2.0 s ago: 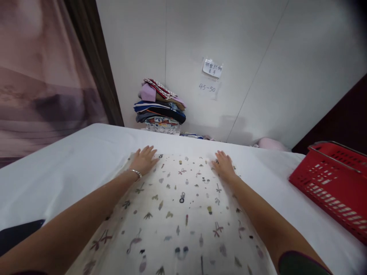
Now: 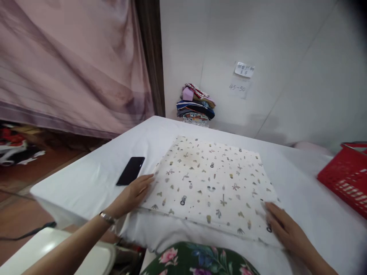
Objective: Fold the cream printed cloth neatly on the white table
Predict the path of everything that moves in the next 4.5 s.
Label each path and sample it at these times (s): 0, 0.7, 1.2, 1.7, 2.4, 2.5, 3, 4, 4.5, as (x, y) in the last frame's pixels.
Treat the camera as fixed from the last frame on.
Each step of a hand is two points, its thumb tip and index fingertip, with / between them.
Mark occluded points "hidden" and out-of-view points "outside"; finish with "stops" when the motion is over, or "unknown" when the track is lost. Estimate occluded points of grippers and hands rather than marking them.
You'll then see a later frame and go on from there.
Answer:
cream printed cloth: (211, 182) (211, 182) (211, 186) (211, 189) (213, 161) (214, 163) (213, 164) (209, 196) (207, 192)
left hand: (150, 189)/(157, 180) (136, 210)/(152, 201) (146, 203)/(160, 197) (126, 201)/(142, 199) (175, 130)/(174, 133) (178, 133)/(177, 136) (178, 140)/(177, 139) (133, 202)/(137, 202) unknown

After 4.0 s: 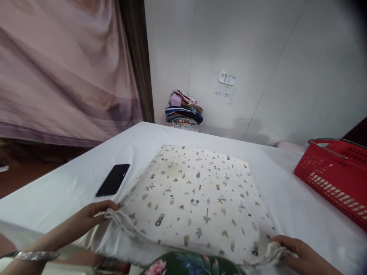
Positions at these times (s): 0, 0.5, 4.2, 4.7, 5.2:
cream printed cloth: (196, 199) (192, 194) (204, 191) (210, 170) (209, 169)

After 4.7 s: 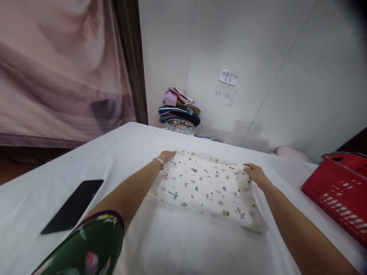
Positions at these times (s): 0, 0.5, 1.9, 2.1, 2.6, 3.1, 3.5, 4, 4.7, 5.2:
cream printed cloth: (206, 186) (205, 183) (204, 181) (202, 181) (202, 181) (202, 178) (203, 177) (203, 177) (203, 177) (206, 181)
right hand: (246, 168)/(244, 166) (236, 165)/(241, 161) (237, 162)/(241, 159) (212, 164)/(213, 157) (218, 161)/(216, 160) (218, 159)/(219, 159) (210, 162)/(211, 156) (228, 170)/(231, 164) (250, 196)/(253, 191) (249, 198)/(254, 195)

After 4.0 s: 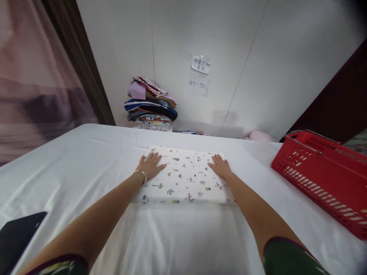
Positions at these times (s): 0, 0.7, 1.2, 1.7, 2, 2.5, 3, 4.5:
cream printed cloth: (185, 176) (185, 176) (189, 181) (193, 200) (198, 208) (193, 209) (190, 207) (183, 202)
left hand: (164, 165)/(161, 157) (131, 184)/(126, 180) (137, 188)/(131, 187) (129, 224)/(126, 222) (128, 241)/(124, 247) (124, 248)/(120, 253) (120, 250)/(115, 255) (128, 236)/(124, 244)
right hand: (210, 164)/(213, 157) (232, 185)/(235, 179) (232, 188)/(236, 183) (241, 199)/(241, 185) (177, 222)/(175, 223) (143, 221)/(135, 220) (141, 211)/(133, 215) (139, 205)/(125, 213)

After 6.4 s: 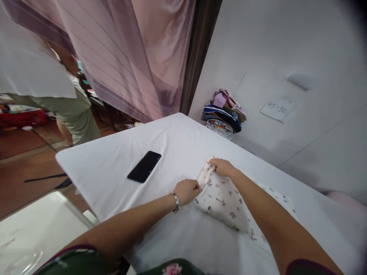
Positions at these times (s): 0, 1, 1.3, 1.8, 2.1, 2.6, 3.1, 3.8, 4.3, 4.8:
cream printed cloth: (244, 202) (243, 202) (243, 202) (242, 202) (242, 200) (245, 202) (243, 201) (243, 201) (244, 200) (238, 195)
left hand: (200, 190)/(199, 191) (197, 189)/(198, 191) (200, 194)/(199, 194) (198, 189)/(191, 192) (197, 195)/(189, 198) (191, 193)/(190, 199) (195, 197)/(188, 202) (196, 192)/(188, 202) (197, 190)/(189, 198) (212, 191)/(209, 178)
right hand: (217, 168)/(209, 164) (214, 167)/(208, 165) (214, 166)/(208, 165) (214, 167)/(207, 163) (213, 165)/(207, 157) (213, 164)/(215, 157) (214, 159)/(212, 156) (212, 159)/(214, 153) (204, 169)/(207, 161) (254, 198)/(258, 187)

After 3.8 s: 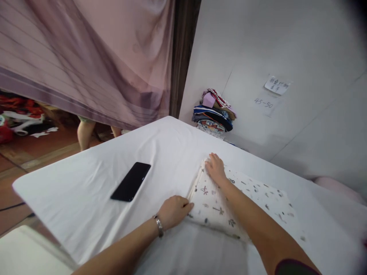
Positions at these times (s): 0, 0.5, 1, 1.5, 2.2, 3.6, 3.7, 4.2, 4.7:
cream printed cloth: (242, 205) (243, 203) (236, 200) (236, 200) hidden (243, 208) (244, 209) (240, 205) (238, 203)
left hand: (192, 203)/(185, 216) (193, 200)/(185, 211) (210, 200)/(205, 186) (216, 199)/(211, 184) (221, 175)/(214, 164) unknown
right hand: (207, 163)/(208, 156) (199, 176)/(202, 166) (253, 200)/(255, 188) (275, 209)/(278, 201) unknown

